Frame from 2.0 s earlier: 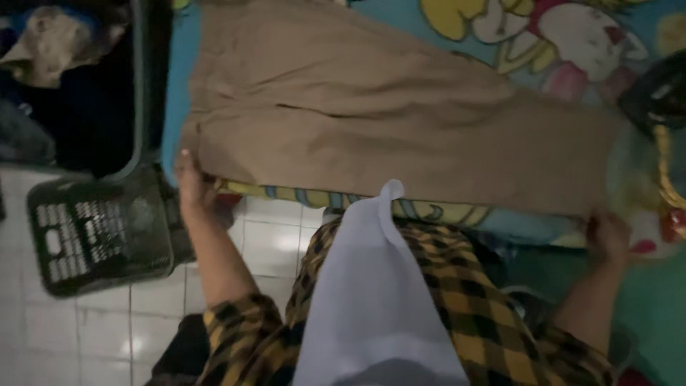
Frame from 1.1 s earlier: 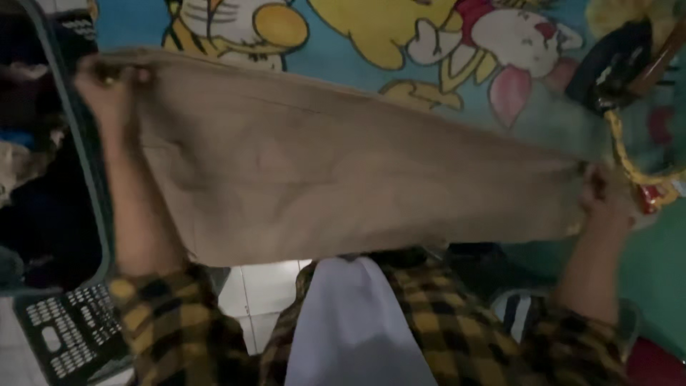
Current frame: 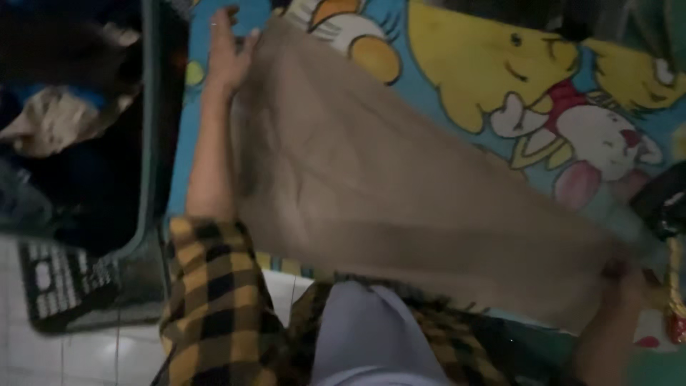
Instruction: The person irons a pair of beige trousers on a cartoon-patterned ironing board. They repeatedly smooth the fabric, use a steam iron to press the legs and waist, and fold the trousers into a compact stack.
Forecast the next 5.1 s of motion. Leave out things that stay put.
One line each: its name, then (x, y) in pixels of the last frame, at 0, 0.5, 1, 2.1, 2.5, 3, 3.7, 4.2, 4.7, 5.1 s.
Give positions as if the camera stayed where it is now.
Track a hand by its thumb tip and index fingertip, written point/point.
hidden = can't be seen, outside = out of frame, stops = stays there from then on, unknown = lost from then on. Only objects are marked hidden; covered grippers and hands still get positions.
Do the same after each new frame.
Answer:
beige trousers: (402, 193) (386, 192) (371, 191) (368, 183) (362, 188) (381, 196) (407, 212) (389, 205) (370, 198) (344, 176)
black iron with wooden handle: (665, 198) (665, 198) (665, 198) (665, 198) (665, 198) (665, 198) (665, 198) (665, 198) (645, 188) (419, 192)
left hand: (247, 44)/(230, 16) (207, 210)/(194, 188) (162, 173)/(148, 172) (181, 169)/(156, 162) (364, 207)/(357, 174) (421, 233)/(426, 201) (457, 256)/(467, 226) (453, 260)/(466, 230) (308, 198)/(287, 172) (260, 79)/(242, 48)
right hand: (611, 259)/(626, 271) (572, 278)/(587, 299) (565, 280)/(592, 295) (519, 258)/(550, 259) (472, 248)/(501, 247) (559, 333)/(587, 348) (555, 341)/(558, 335) (559, 298)/(582, 294) (659, 200)/(664, 209) (447, 196)/(446, 194)

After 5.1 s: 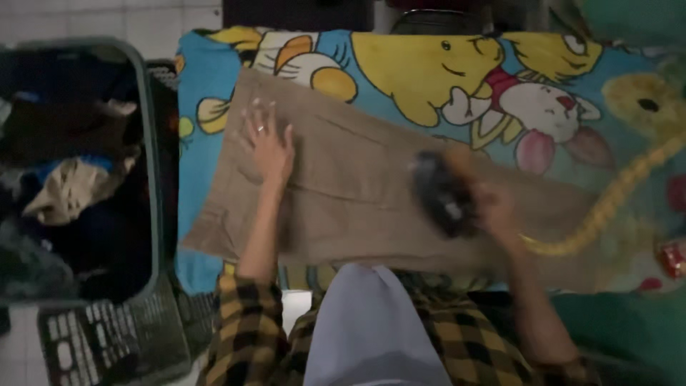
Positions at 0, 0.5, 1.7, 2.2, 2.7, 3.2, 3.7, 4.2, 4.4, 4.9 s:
beige trousers: (381, 193) (389, 203) (377, 181) (383, 182) (391, 185) (389, 176) (392, 174) (369, 170) (367, 167) (363, 173)
black iron with wooden handle: (446, 193) (381, 156) (342, 101) (423, 169) (330, 124) (380, 233) (324, 199) (438, 222) (397, 224) (265, 194)
left hand: (289, 127)/(269, 105) (276, 90)/(271, 78) (236, 142)/(231, 147) (246, 140)/(236, 150) (242, 140)/(234, 152) (245, 140)/(240, 146) (231, 159)/(228, 156) (210, 240)/(203, 226) (201, 231)/(196, 225) (208, 228)/(198, 230)
right hand: (481, 186)/(478, 185) (390, 141)/(398, 147) (340, 85)/(350, 89) (438, 156)/(442, 157) (333, 121)/(348, 125) (383, 237)/(393, 232) (324, 197)/(333, 199) (446, 223)/(450, 224) (401, 229)/(406, 222) (253, 195)/(274, 194)

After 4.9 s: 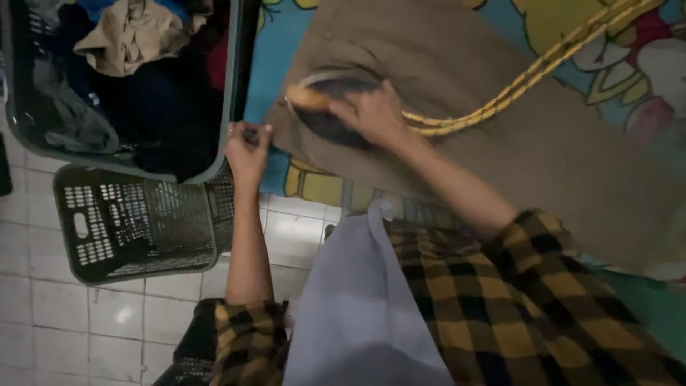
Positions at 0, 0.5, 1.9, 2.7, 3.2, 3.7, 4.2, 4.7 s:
beige trousers: (461, 118) (456, 117) (450, 133) (465, 136) (485, 133) (467, 125) (474, 121) (491, 137)
black iron with wooden handle: (334, 107) (445, 167) (468, 192) (449, 211) (655, 138) (609, 183) (603, 234) (685, 158)
left hand: (270, 129)/(259, 128) (264, 126)/(253, 120) (285, 88)/(267, 78) (267, 53)/(257, 44) (457, 56)/(455, 28) (479, 35)/(482, 16) (487, 27)/(493, 6) (554, 248)/(570, 238)
right hand: (334, 108)/(353, 113) (461, 175)/(466, 168) (480, 206)/(482, 202) (454, 224)/(468, 216) (685, 135)/(671, 153) (637, 191)/(618, 202) (628, 241)/(616, 246) outside

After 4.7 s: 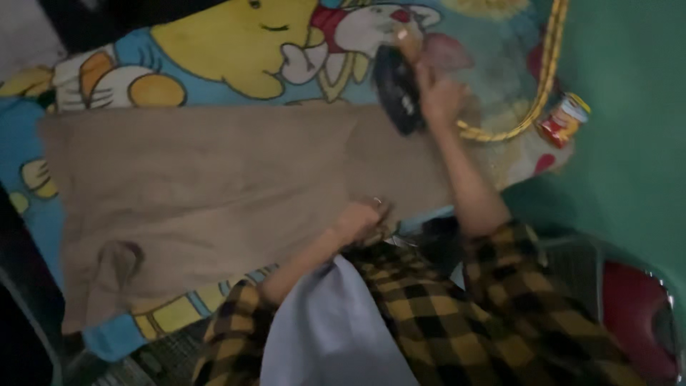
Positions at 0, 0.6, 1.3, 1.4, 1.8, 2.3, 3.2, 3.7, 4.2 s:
beige trousers: (257, 182) (263, 183) (245, 186) (246, 178) (246, 187) (227, 190) (247, 183) (242, 187) (230, 176)
black iron with wooden handle: (402, 86) (419, 23) (380, 56) (344, 85) (187, 146) (144, 128) (285, 230) (285, 217) (202, 241)
left hand: (382, 219)/(387, 201) (130, 244)/(111, 240) (152, 147)/(106, 143) (159, 127)/(115, 119) (147, 200)/(134, 208) (189, 229)/(161, 228) (161, 179)/(157, 158) (207, 270)/(169, 268) (113, 210)/(111, 203)
right hand: (420, 68)/(431, 76) outside (397, 10)/(394, 44) (353, 50)/(363, 70) (171, 131)/(199, 129) (119, 109)/(147, 101) (289, 243)/(304, 228) (282, 225)/(292, 209) (199, 258)/(215, 242)

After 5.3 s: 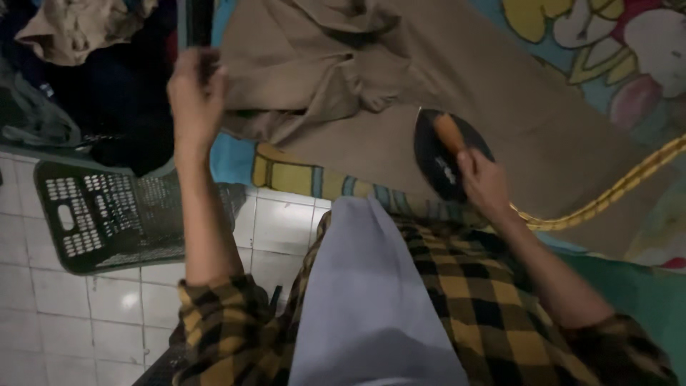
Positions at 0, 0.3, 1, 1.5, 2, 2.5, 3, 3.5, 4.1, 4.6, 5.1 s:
beige trousers: (423, 96) (436, 122) (460, 123) (451, 120) (464, 107) (442, 104) (470, 115) (538, 137) (497, 123) (456, 134) (420, 121)
black iron with wooden handle: (450, 152) (402, 172) (613, 260) (451, 159) (555, 150) (558, 132) (529, 90) (653, 244) (651, 199) outside outside
left hand: (219, 72)/(212, 56) (346, 51)/(336, 42) (398, 123)/(412, 105) (395, 72)/(411, 59) (457, 66)/(465, 51) outside (518, 35)/(532, 7) (555, 114)/(563, 106) (553, 175)/(570, 161) (400, 158)/(400, 146) (278, 85)/(276, 79)
right hand: (456, 156)/(463, 163) (408, 184)/(420, 186) (656, 273)/(639, 280) (467, 179)/(479, 178) (605, 149)/(604, 151) (625, 117)/(615, 131) (594, 71)/(580, 89) outside outside outside (401, 31)/(403, 24)

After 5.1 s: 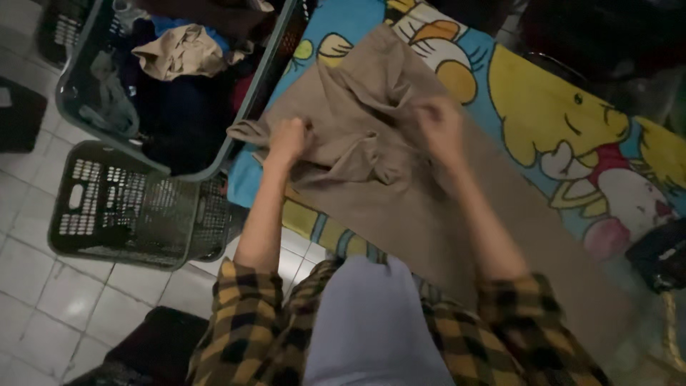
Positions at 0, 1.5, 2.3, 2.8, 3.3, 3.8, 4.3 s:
beige trousers: (429, 193) (465, 209) (465, 225) (458, 216) (460, 219) (452, 209) (457, 201)
left hand: (311, 133)/(310, 128) (401, 71)/(393, 75) (543, 237)/(556, 228) (523, 240)/(545, 228) (441, 92)/(448, 78) (408, 60)/(420, 44) (400, 34)/(405, 27)
right hand: (428, 119)/(429, 114) (638, 382)/outside outside (610, 380)/(629, 385) (624, 349)/(634, 354) (633, 343)/(637, 346) (651, 327)/(664, 338)

